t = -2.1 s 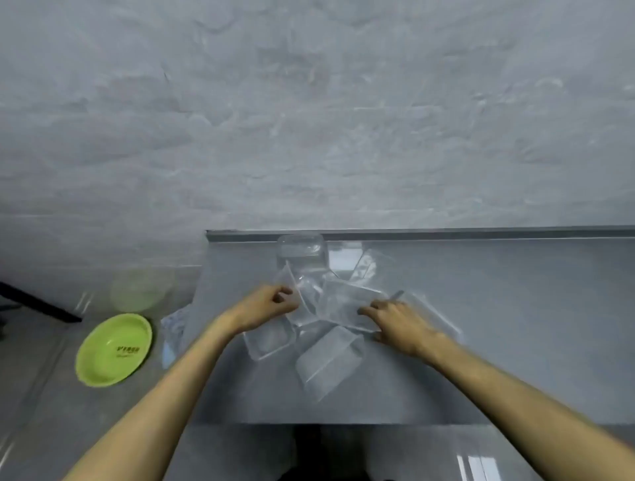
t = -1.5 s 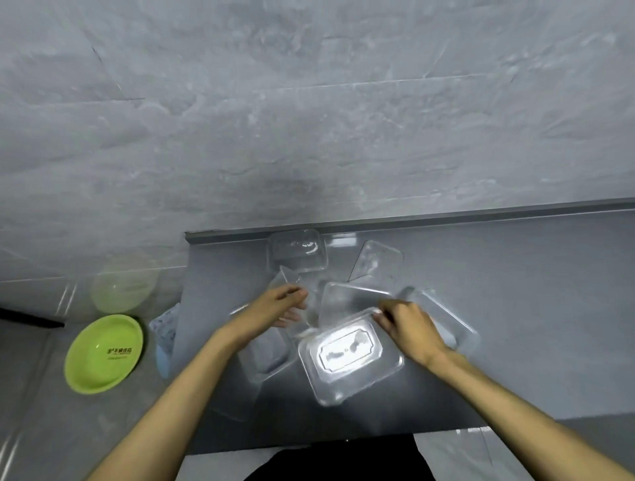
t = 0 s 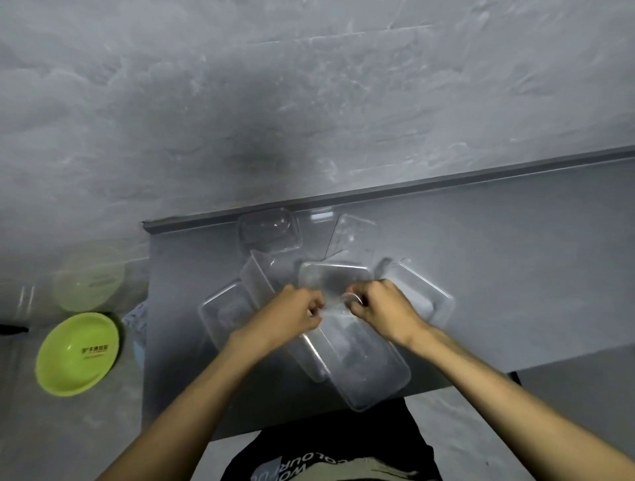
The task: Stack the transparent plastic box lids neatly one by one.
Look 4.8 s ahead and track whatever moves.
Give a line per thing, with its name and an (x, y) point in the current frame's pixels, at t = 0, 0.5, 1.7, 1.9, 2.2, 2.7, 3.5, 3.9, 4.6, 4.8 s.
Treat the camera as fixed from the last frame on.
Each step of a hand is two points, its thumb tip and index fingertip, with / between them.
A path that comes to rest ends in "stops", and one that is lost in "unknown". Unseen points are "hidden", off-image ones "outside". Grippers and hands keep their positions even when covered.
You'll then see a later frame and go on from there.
clear plastic box: (357, 357) (336, 350) (340, 363) (340, 363) (340, 363) hidden hidden hidden hidden hidden
clear plastic box: (335, 281) (335, 281) (356, 308) (349, 321) (343, 329) (337, 341) (343, 338) (346, 338) hidden hidden
clear plastic box: (418, 292) (418, 292) (418, 292) (418, 292) (418, 292) (418, 292) (414, 293) (409, 272) (350, 338) (349, 342)
left hand: (317, 315)/(318, 313) (291, 356)/(291, 350) (316, 290)/(316, 288) (308, 314)/(304, 311) (300, 332)/(299, 332) (294, 337)/(295, 338) (303, 345)/(307, 347) (307, 323)/(308, 323) (304, 335)/(305, 328) (308, 340)/(305, 336)
right hand: (348, 302)/(352, 303) (366, 321)/(369, 324) (401, 296)/(400, 306) (390, 301)/(389, 310) (383, 303)/(381, 306) (375, 315)/(372, 322) (416, 328)/(419, 313) (419, 304)/(413, 301) (373, 349)/(371, 346) (382, 340)/(385, 334)

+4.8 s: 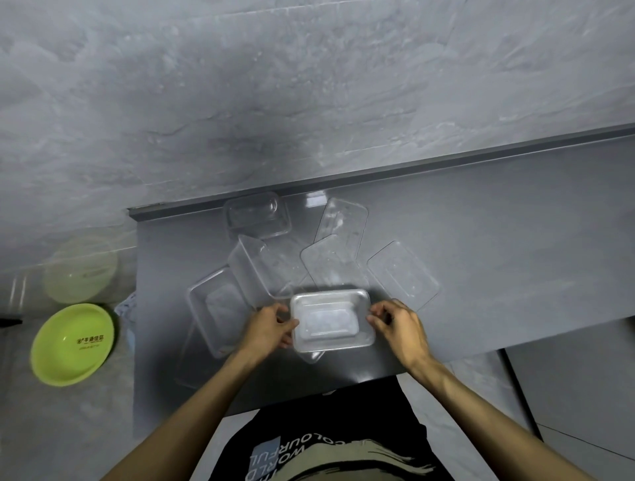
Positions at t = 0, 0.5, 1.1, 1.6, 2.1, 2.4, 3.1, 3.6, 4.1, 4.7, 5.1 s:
clear plastic box: (260, 270) (257, 266) (277, 255) (314, 279) (307, 272) (314, 298) (328, 320) (322, 326) stops
clear plastic box: (220, 309) (220, 309) (220, 309) (220, 309) (220, 309) (220, 309) (220, 309) (222, 309) (220, 286) (293, 273) (298, 276)
left hand: (295, 322)/(292, 318) (274, 281)/(259, 277) (250, 273)/(246, 253) (295, 285)/(295, 269) (294, 286)/(282, 262) (281, 291)/(280, 273) (294, 320)/(292, 325) (214, 307)/(190, 300) (204, 298)/(207, 304) (282, 286)/(283, 276) (287, 287)/(284, 278)
right hand: (368, 320)/(372, 315) (367, 318)/(370, 323) (352, 297)/(359, 285) (329, 296)/(325, 279) (335, 302)/(330, 304) (357, 293)/(359, 302) (371, 310)/(368, 304) (372, 308)/(374, 297) (333, 305)/(331, 297) (330, 291)/(319, 295) (327, 298)/(324, 297)

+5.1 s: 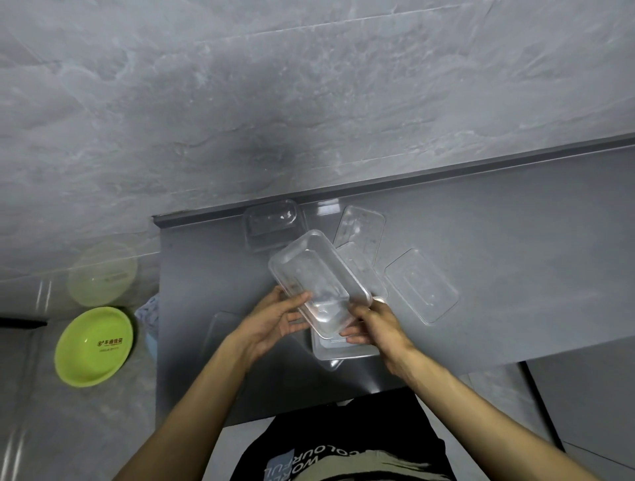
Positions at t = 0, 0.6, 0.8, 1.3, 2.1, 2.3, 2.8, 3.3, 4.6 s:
clear plastic box: (319, 284) (352, 327) (350, 327) (352, 332) (352, 332) (352, 332) (352, 332) hidden hidden
clear plastic box: (274, 224) (274, 224) (274, 224) (274, 224) (284, 228) (306, 228) (334, 290) (355, 323) (341, 315)
left hand: (309, 295)/(305, 286) (313, 332)/(310, 335) (313, 333)/(309, 334) (281, 252)/(272, 234) (276, 239)/(269, 208) (291, 229)/(290, 220) (291, 265)/(307, 285) (315, 319)/(315, 312) (245, 346)/(206, 320)
right hand: (348, 306)/(345, 306) (388, 315)/(390, 307) (385, 317)/(387, 315) (391, 293)/(392, 286) (399, 294)/(394, 285) (378, 284)/(381, 259) (377, 284)/(376, 297) (394, 318)/(394, 319) (377, 327)/(373, 321)

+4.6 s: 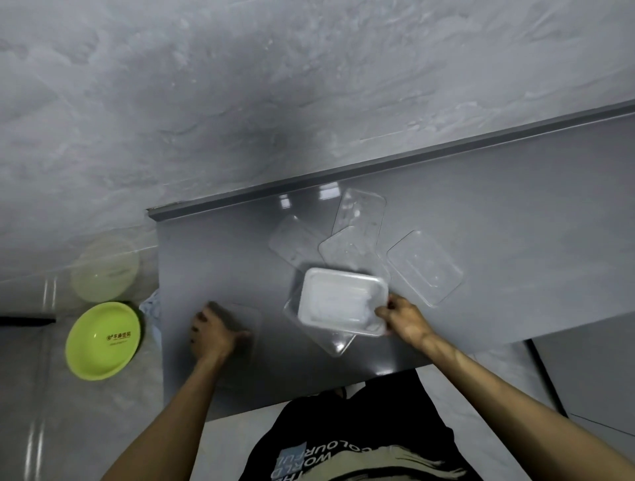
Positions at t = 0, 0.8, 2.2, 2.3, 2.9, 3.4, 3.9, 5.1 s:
clear plastic box: (343, 301) (319, 315) stops
clear plastic lid: (230, 342) (236, 294) (321, 283) (322, 285) (332, 313) (330, 315) (331, 315) (379, 301)
left hand: (248, 336)/(207, 312) (222, 286)/(220, 288) (297, 286)/(297, 281) (295, 291)/(293, 282) (294, 304)/(293, 288) (293, 309)/(291, 285) (298, 310)/(294, 297) (277, 313)/(265, 318)
right hand: (380, 311)/(376, 306) (360, 304)/(371, 288) (334, 304)/(332, 294) (338, 309)/(340, 292) (366, 303)/(369, 292) (362, 308)/(362, 280) (362, 308)/(362, 282) (373, 263)/(374, 253)

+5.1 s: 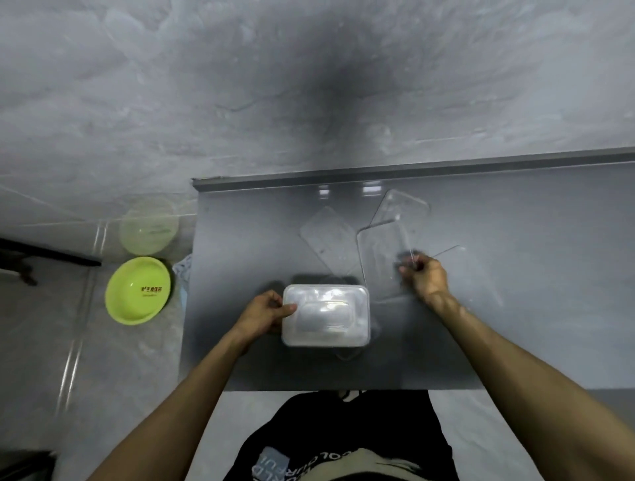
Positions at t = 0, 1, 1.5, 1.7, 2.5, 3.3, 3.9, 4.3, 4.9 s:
clear plastic box: (326, 317) (326, 317) (326, 317) (326, 317) (326, 317) (421, 312) (398, 315) (377, 315) (377, 315)
clear plastic lid: (386, 260) (455, 278) (412, 298) (417, 313) (413, 311) (413, 309) (399, 315) (380, 315) (380, 315)
clear plastic lid: hidden (349, 332) (349, 332) (349, 332) (349, 332) (345, 322) (303, 308) (308, 262) (355, 257)
left hand: (298, 306)/(285, 308) (360, 273)/(358, 283) (360, 289)/(362, 280) (361, 298)/(364, 286) (366, 295)/(363, 277) (331, 316)/(310, 283) (281, 286)/(280, 282) (282, 235)/(287, 231) (334, 256)/(328, 235)
right hand: (405, 274)/(408, 262) (464, 293)/(454, 283) (416, 331)/(423, 305) (446, 306)/(454, 293) (444, 301)/(451, 290) (436, 311)/(434, 314) (424, 313)/(420, 315) (406, 291)/(426, 274) (374, 249)/(362, 258)

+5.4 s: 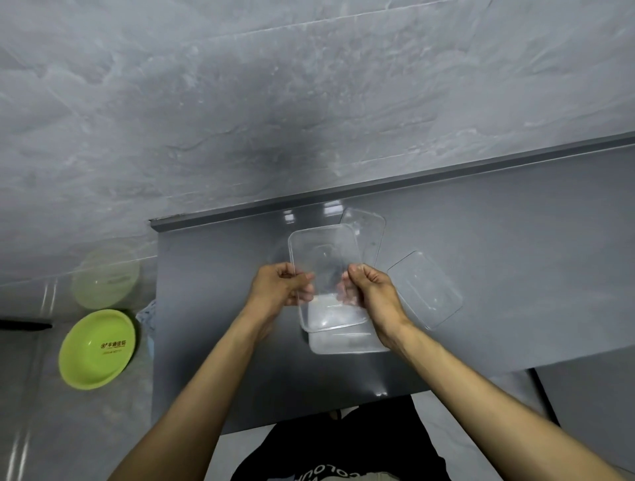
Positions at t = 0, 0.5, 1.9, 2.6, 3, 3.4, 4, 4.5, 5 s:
clear plastic lid: (329, 278) (330, 274) (352, 322) (354, 325) (354, 325) (354, 325) hidden hidden hidden
clear plastic lid: (425, 289) (425, 289) (425, 289) (420, 285) (380, 284) (344, 281) (351, 322) stops
left hand: (308, 274)/(306, 276) (293, 270)/(289, 266) (323, 323)/(313, 300) (319, 302)/(302, 284) (361, 291)/(342, 262) (324, 288)/(308, 272) (311, 323)/(305, 325) (313, 322)/(312, 307) (313, 306)/(313, 293)
right hand: (347, 270)/(343, 277) (375, 286)/(374, 287) (384, 314)/(388, 297) (440, 289)/(441, 286) (400, 280)/(398, 286) (379, 307)/(377, 299) (389, 309)/(388, 291) (388, 311)/(391, 294) (388, 305)/(387, 291)

